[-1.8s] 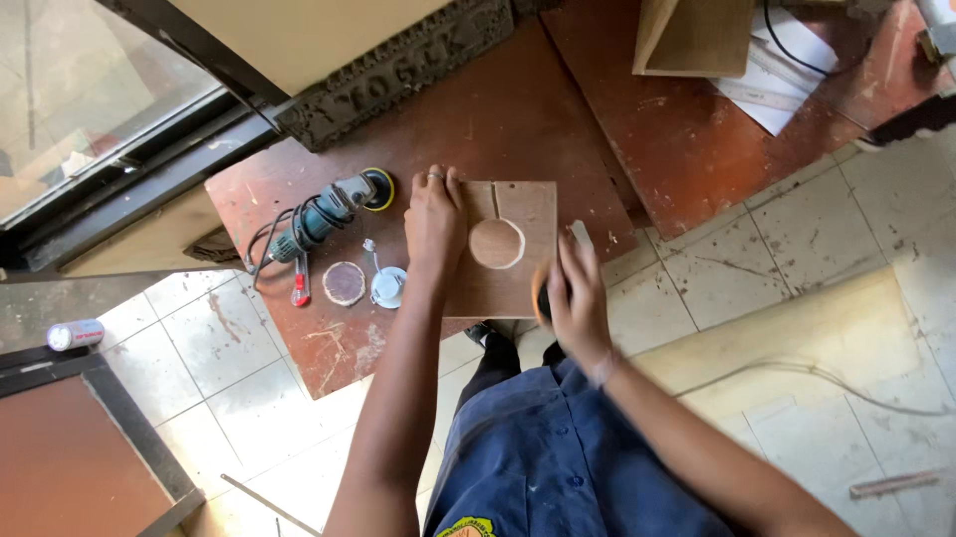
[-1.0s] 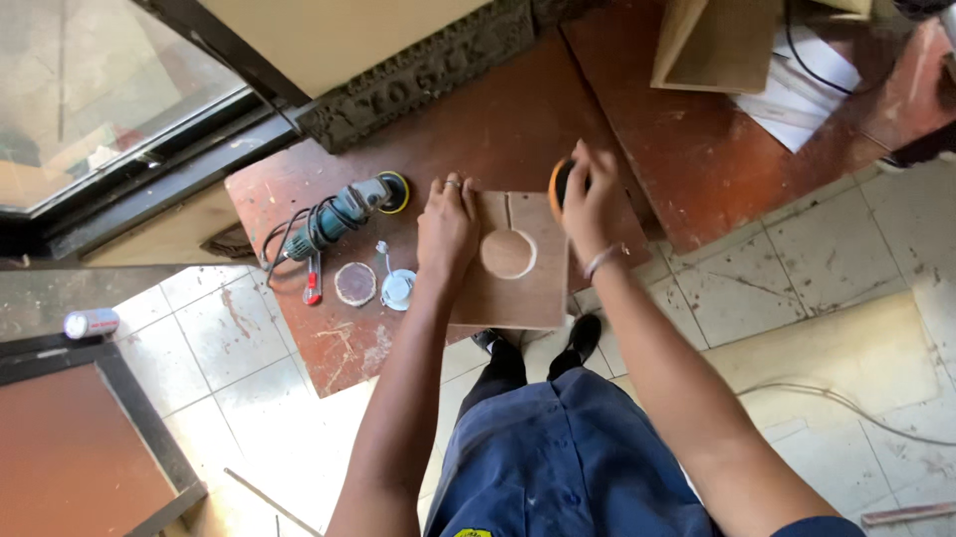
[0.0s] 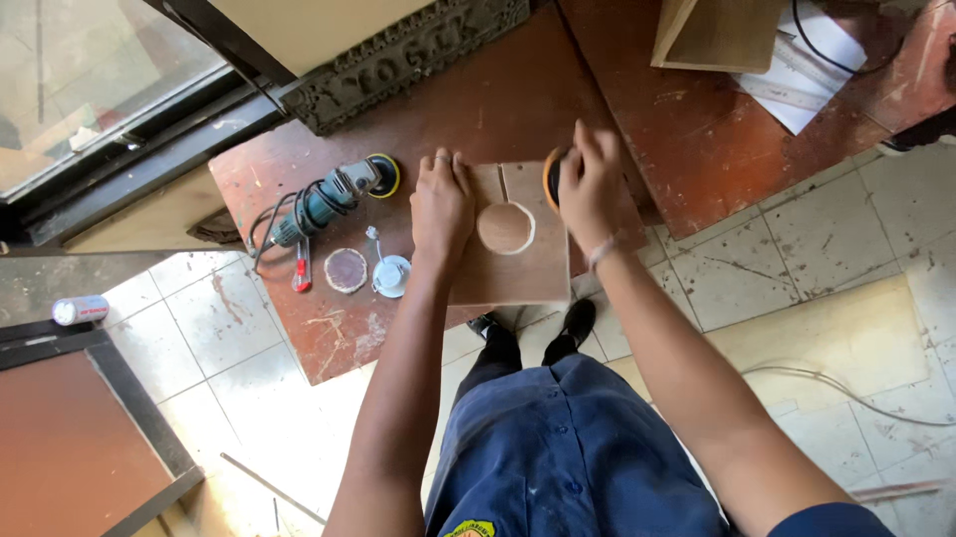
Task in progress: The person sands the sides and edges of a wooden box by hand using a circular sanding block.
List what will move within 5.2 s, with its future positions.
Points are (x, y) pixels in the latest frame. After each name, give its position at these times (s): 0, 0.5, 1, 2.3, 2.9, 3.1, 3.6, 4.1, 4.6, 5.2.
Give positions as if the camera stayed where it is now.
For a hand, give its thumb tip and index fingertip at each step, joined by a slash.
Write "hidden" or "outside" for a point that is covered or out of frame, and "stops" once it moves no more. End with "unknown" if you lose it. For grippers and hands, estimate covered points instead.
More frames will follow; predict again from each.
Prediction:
round orange and black sanding block: (554, 178) (543, 164) (548, 161) (563, 283) (555, 193) (557, 193) (543, 189) (539, 190) (540, 194) (549, 263)
wooden box with round hole: (508, 234) (510, 236) (508, 234) (506, 224) (503, 227) (503, 225) (504, 219) (508, 218) (507, 213) (503, 209)
left hand: (458, 157)/(453, 163) (457, 159)/(454, 169) (457, 158)/(452, 165) (448, 149)/(443, 153) (452, 149)/(447, 153) (448, 148)/(445, 153) (447, 146)/(446, 152) (447, 146)/(445, 150) (445, 142)/(441, 144) (442, 139)/(438, 141)
right hand: (577, 169)/(577, 141) (566, 153)/(571, 120) (569, 149)/(570, 123) (577, 235)/(573, 205) (576, 177)/(574, 149) (572, 186)/(568, 161) (567, 166)/(568, 138) (560, 166)/(565, 132) (561, 171)/(568, 134) (560, 218)/(562, 181)

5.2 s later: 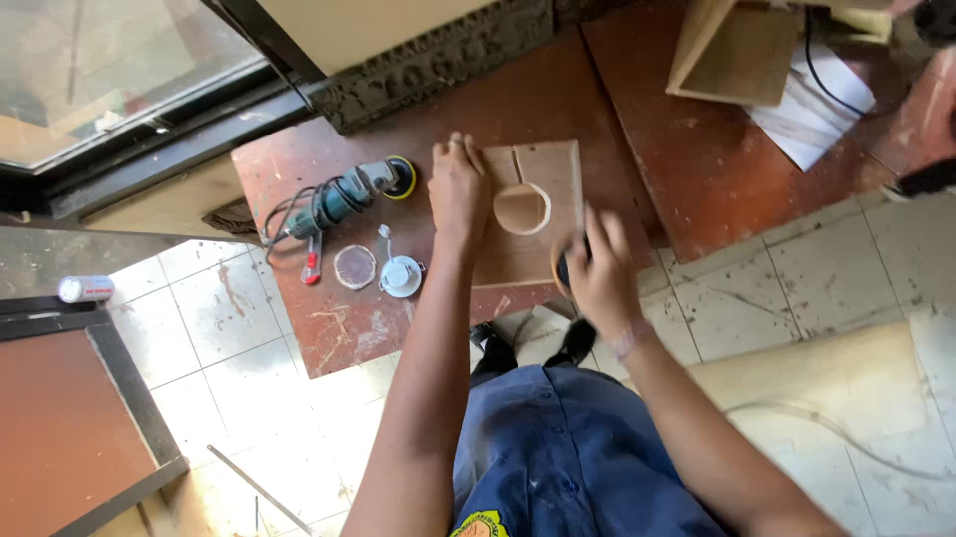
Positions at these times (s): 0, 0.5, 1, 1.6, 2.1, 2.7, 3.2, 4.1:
round orange and black sanding block: (565, 265) (565, 249) (568, 261) (580, 314) (659, 278) (685, 278) (657, 148) (669, 278)
wooden box with round hole: (521, 213) (521, 213) (522, 211) (521, 211) (571, 207) (602, 214) (611, 213) (600, 227)
left hand: (469, 141)/(464, 144) (470, 141)/(462, 140) (469, 139)/(465, 146) (467, 139)/(461, 143) (528, 124)/(518, 134) (585, 134)/(549, 136) (640, 138)/(596, 145) (617, 150)/(575, 161)
right hand: (578, 222)/(583, 187) (582, 209)/(583, 182) (585, 215)/(585, 186) (596, 285)/(588, 285) (664, 247)/(648, 248) (690, 246)/(669, 266) (684, 134)/(672, 126) (676, 239)/(664, 224)

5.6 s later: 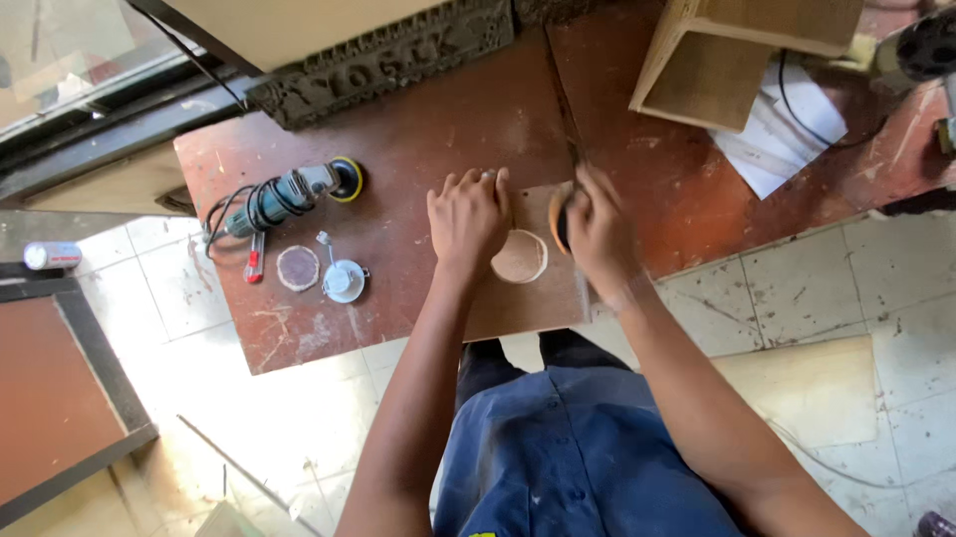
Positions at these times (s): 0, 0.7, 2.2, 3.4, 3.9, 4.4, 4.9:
round orange and black sanding block: (562, 218) (570, 273) (569, 239) (660, 301) (674, 307) (648, 295) (581, 232)
left hand: (506, 174)/(496, 180) (499, 175)/(494, 183) (496, 171)/(492, 184) (603, 271)/(598, 238) (599, 282)/(599, 267) (546, 255)/(536, 251) (513, 183)/(492, 187)
right hand: (585, 204)/(580, 177) (585, 223)/(580, 191) (592, 221)/(589, 176) (663, 277)/(645, 261) (680, 284)/(659, 273) (651, 272)/(626, 266) (589, 201)/(571, 236)

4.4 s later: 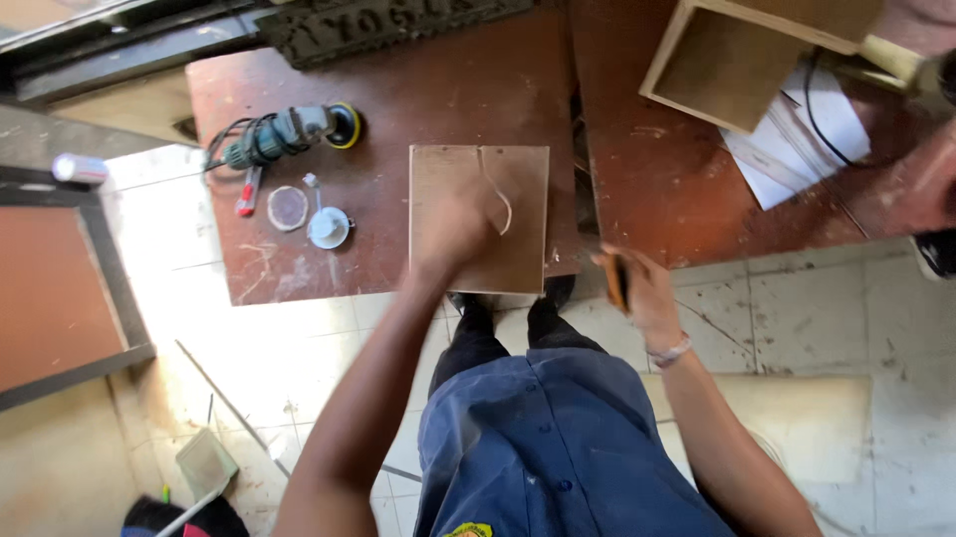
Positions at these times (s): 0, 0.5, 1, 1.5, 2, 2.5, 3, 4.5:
round orange and black sanding block: (615, 280) (555, 204) (564, 206) (559, 136) (555, 194) (560, 154) (613, 358) (616, 326)
wooden box with round hole: (478, 219) (488, 221) (487, 220) (486, 219) (491, 218) (496, 217) (489, 214) (505, 215)
left hand: (516, 222)/(507, 217) (491, 142)/(475, 146) (490, 140)/(470, 145) (493, 137)/(470, 146) (486, 128)/(469, 138) (492, 135)/(470, 142) (527, 186)/(511, 132) (435, 289)/(440, 270)
right hand: (623, 258)/(599, 249) (567, 173)/(545, 207) (586, 170)/(571, 179) (583, 119)/(570, 132) (583, 165)/(563, 202) (588, 141)/(568, 177) (634, 338)/(624, 342) (628, 296)/(591, 298)

